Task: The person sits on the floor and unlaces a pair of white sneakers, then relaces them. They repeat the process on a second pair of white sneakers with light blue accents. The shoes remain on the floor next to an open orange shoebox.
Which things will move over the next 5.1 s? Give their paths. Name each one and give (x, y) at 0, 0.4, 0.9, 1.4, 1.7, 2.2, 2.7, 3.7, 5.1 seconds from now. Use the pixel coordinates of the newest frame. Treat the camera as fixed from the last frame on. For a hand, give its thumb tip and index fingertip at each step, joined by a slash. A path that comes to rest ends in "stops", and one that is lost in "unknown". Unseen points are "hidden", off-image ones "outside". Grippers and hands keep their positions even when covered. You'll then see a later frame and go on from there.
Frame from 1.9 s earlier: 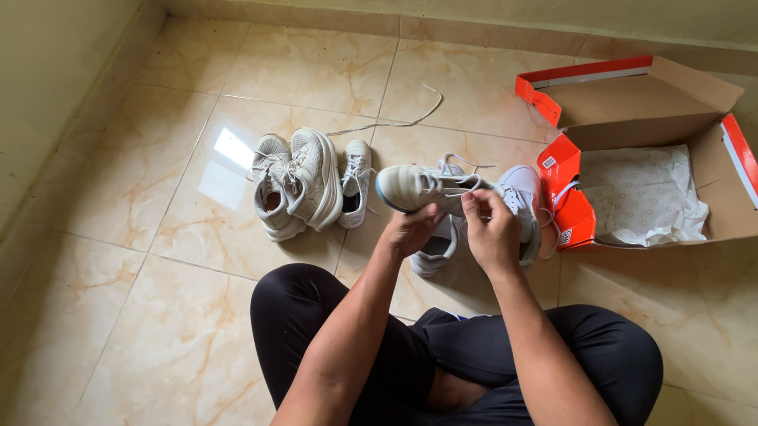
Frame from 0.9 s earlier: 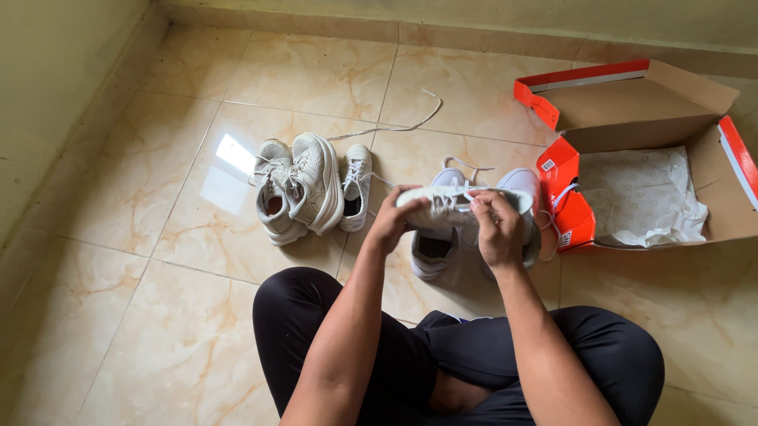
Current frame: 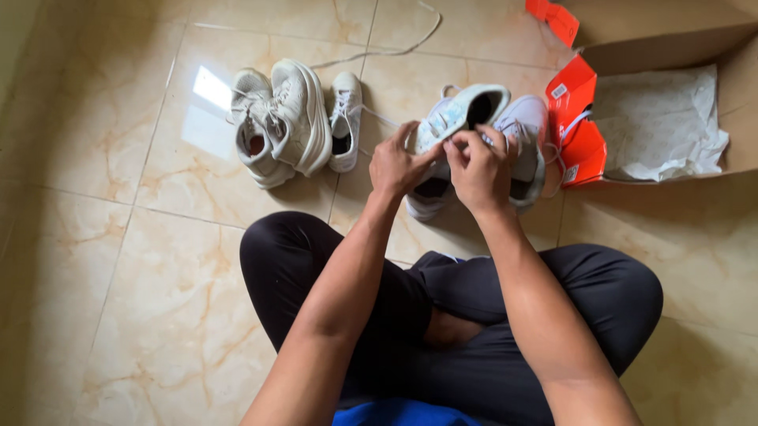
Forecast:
white sneaker with light blue accents: (450, 122) (440, 115) (429, 105) (414, 115) (412, 124) (387, 113) (398, 108) (409, 120) (436, 126)
white shoelace: (445, 133) (447, 133) (430, 131) (410, 135) (430, 134) (383, 105) (394, 118) (400, 131) (447, 135)
left hand: (441, 145)/(417, 124) (430, 133)/(408, 124) (414, 124)/(396, 116) (401, 132)/(380, 121) (406, 133)/(389, 126) (378, 120)/(365, 125) (385, 119)/(373, 120) (404, 133)/(386, 121) (442, 157)/(438, 129)
right hand: (447, 145)/(454, 145) (463, 137)/(462, 139) (451, 148)/(441, 154) (423, 151)/(417, 162) (455, 61)/(444, 67) (427, 48)/(409, 67) (426, 87)/(421, 99) (406, 130)/(412, 129) (456, 134)/(456, 133)

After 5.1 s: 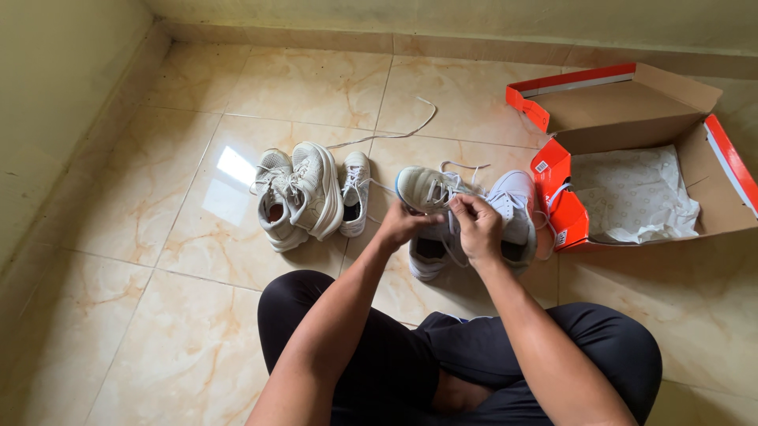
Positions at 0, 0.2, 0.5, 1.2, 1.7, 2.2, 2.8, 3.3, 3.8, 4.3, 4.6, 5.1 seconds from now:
white sneaker with light blue accents: (436, 194) (432, 193) (433, 189) (436, 202) (438, 208) (433, 216) stops
white shoelace: (445, 201) (444, 202) (448, 204) (448, 196) (451, 195) (444, 197) (442, 197) (440, 203) (444, 197) (429, 200) (438, 199) (442, 201)
left hand: (442, 220)/(437, 197) (444, 223)/(443, 203) (448, 213)/(445, 194) (429, 189)/(441, 195) (430, 182)/(448, 198) (426, 184)/(451, 203) (423, 187)/(445, 202) (422, 190)/(445, 205) (423, 189)/(442, 200) (415, 187)/(436, 196) (423, 191)/(445, 203) (423, 191)/(446, 204)
right hand: (453, 201)/(453, 200) (449, 202)/(446, 201) (450, 197)/(458, 192) (463, 197)/(458, 196) (463, 189)/(455, 195) (449, 202)/(449, 197) (445, 205)/(449, 199) (444, 210)/(448, 204) (450, 184)/(446, 188) (431, 205)/(438, 199) (439, 202)/(443, 198) (444, 211)/(450, 205)

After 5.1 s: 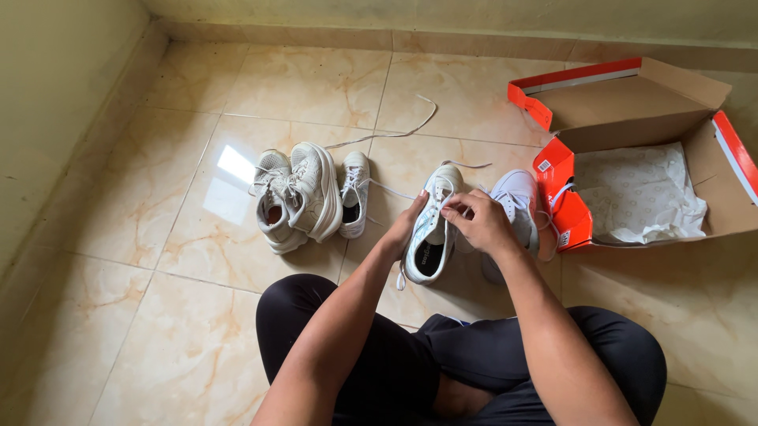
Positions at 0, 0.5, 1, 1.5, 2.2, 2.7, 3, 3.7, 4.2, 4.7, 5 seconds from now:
white sneaker with light blue accents: (434, 224) (438, 224) (439, 227) (440, 228) (440, 229) (440, 229) (441, 228) (439, 223) (450, 237) (447, 228) (444, 228)
white shoelace: (443, 204) (451, 207) (449, 207) (450, 207) (450, 204) (459, 202) (458, 198) (460, 190) (464, 202) (462, 205) (457, 207)
left hand: (423, 192)/(447, 206) (428, 193)/(449, 209) (433, 196)/(449, 217) (434, 199)/(451, 214) (433, 200)/(450, 217) (432, 198)/(451, 216) (432, 198)/(449, 216) (425, 195)/(448, 210) (446, 208)/(453, 224) (438, 199)/(441, 192) (461, 237)/(441, 179)
right hand: (445, 213)/(451, 207) (453, 217)/(455, 209) (455, 201)/(454, 207) (453, 211)/(455, 210) (452, 216)/(456, 212) (452, 223)/(454, 212) (456, 207)/(458, 204) (452, 206)/(456, 204) (470, 190)/(470, 190) (461, 219)/(488, 188) (461, 215)/(471, 204)

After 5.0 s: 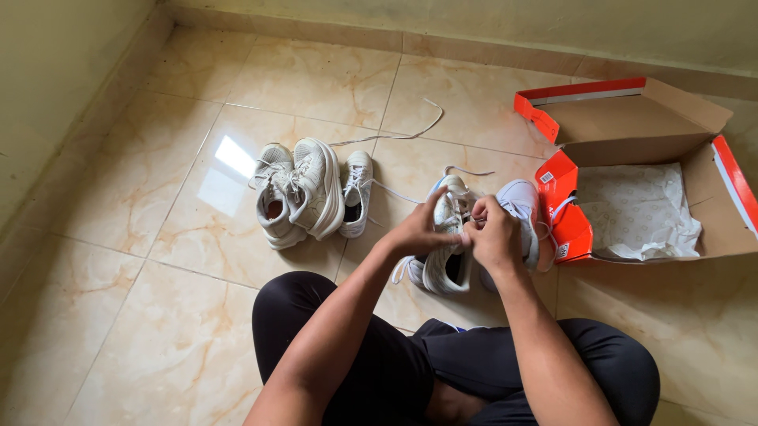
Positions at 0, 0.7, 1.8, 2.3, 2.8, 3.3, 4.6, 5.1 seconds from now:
white sneaker with light blue accents: (449, 233) (452, 231) (456, 217) (453, 214) (446, 210) (440, 205) (447, 218) (451, 220)
white shoelace: (463, 213) (461, 209) (473, 196) (471, 192) (467, 194) (490, 195) (456, 197) (468, 205)
left hand: (466, 243)/(448, 185) (454, 215)/(445, 199) (451, 205)/(446, 193) (447, 202)/(441, 190) (439, 195)/(432, 183) (431, 193)/(423, 181) (435, 191)/(449, 194) (444, 192)/(451, 195)
right hand: (467, 221)/(477, 211) (466, 219)/(466, 214) (506, 194)/(495, 194) (510, 189)/(497, 198) (510, 192)/(493, 201) (585, 182)/(580, 184) (469, 204)/(469, 194) (476, 201)/(473, 212)

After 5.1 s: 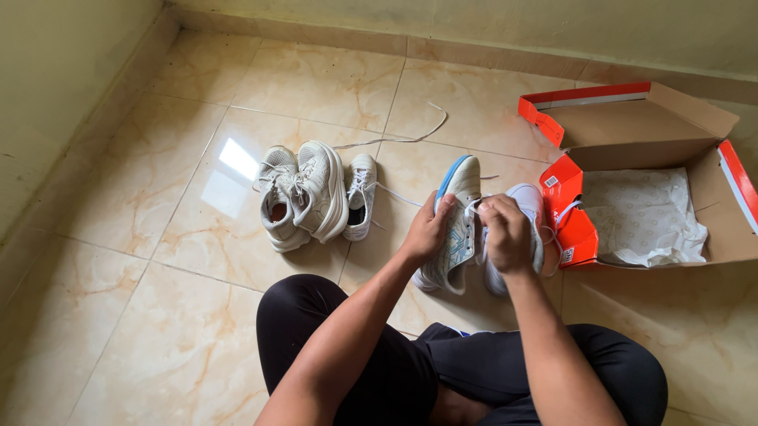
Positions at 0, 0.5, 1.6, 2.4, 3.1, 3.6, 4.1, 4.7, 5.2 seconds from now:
white sneaker with light blue accents: (456, 224) (444, 217) (446, 222) (446, 220) (448, 231) (448, 228) (439, 225) (447, 237) (447, 237)
white shoelace: (474, 208) (466, 198) (464, 209) (469, 206) (460, 210) (476, 208) (448, 233) (455, 214) (460, 206)
left hand: (450, 195)/(456, 199) (426, 185)/(449, 196) (429, 190)/(456, 199) (425, 186)/(455, 202) (433, 195)/(463, 211) (429, 194)/(459, 208) (419, 195)/(450, 210) (434, 202)/(460, 215) (435, 204)/(461, 216)
right hand: (482, 205)/(479, 216) (479, 213)/(486, 202) (467, 224)/(464, 198) (509, 213)/(505, 206) (472, 211)/(475, 213) (505, 203)/(495, 210) (469, 226)/(464, 233) (463, 223)/(466, 213) (477, 200)/(464, 206)

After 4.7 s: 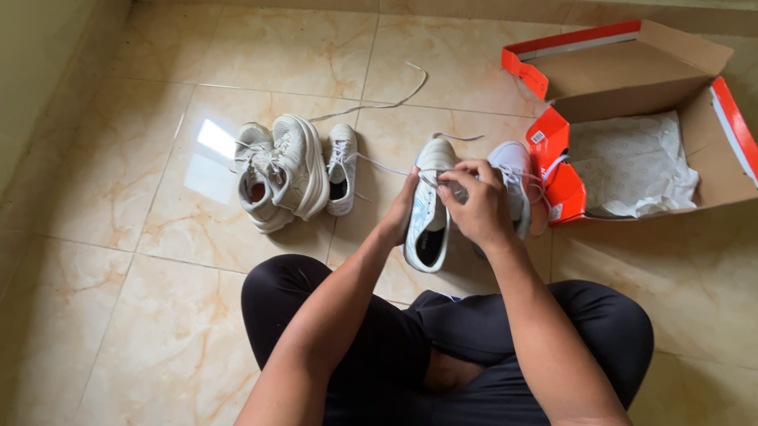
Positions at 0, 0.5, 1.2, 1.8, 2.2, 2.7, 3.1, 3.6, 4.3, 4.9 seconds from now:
white sneaker with light blue accents: (430, 204) (431, 204) (428, 204) (437, 206) (435, 201) (434, 197) (432, 193) (431, 193) (429, 188) (438, 205)
white shoelace: (434, 179) (436, 170) (419, 172) (428, 175) (444, 170) (451, 172) (453, 170) (475, 168) (525, 134) (435, 176)
left hand: (415, 168)/(443, 180) (415, 170)/(444, 180) (414, 172)/(441, 181) (428, 175)/(427, 175) (439, 197)/(426, 151) (428, 191)/(421, 155) (423, 184)/(426, 169) (421, 184)/(416, 156) (422, 183)/(411, 147) (441, 185)/(432, 155)
right hand: (442, 188)/(445, 178) (453, 162)/(441, 170) (430, 185)/(429, 175) (441, 181)/(444, 181) (458, 173)/(454, 175) (472, 165)/(464, 171) (472, 167)/(467, 176) (523, 154)/(522, 152) (506, 163)/(516, 168) (453, 172)/(456, 166)

